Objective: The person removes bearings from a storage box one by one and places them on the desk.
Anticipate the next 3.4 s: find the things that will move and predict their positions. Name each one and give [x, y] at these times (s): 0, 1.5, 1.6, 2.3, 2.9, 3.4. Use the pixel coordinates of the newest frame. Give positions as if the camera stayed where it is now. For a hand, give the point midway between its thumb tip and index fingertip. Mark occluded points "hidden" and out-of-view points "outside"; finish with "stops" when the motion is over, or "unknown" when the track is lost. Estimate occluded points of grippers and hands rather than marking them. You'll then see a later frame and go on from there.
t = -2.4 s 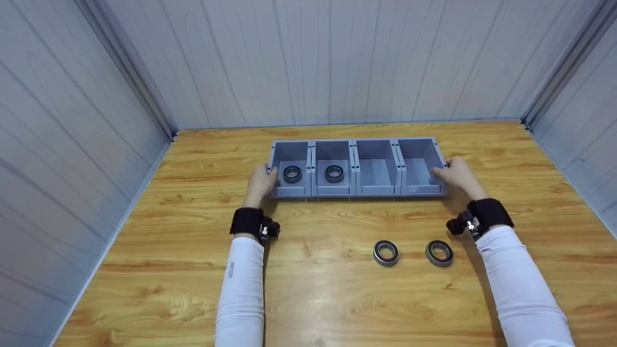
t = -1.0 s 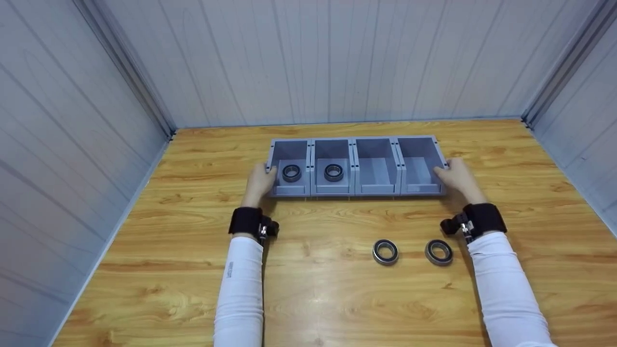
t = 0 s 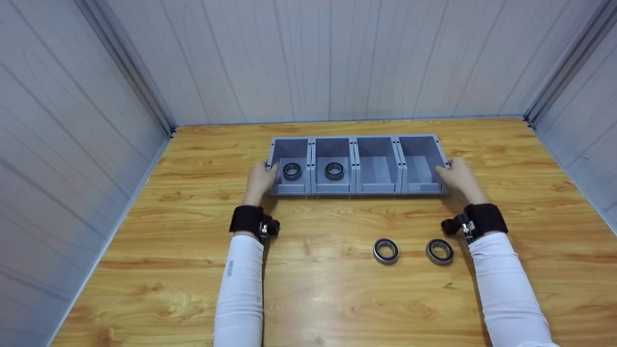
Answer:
left hand: [273, 167] [273, 160] [271, 158] [271, 155] [282, 157] [293, 157]

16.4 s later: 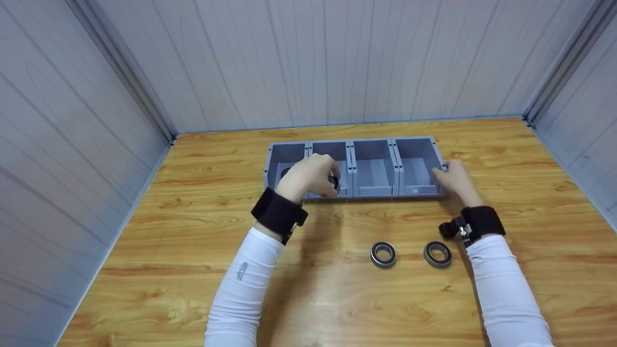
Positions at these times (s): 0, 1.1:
black and silver ball bearing: [332, 183] [331, 203]
left hand: [332, 186] [330, 205]

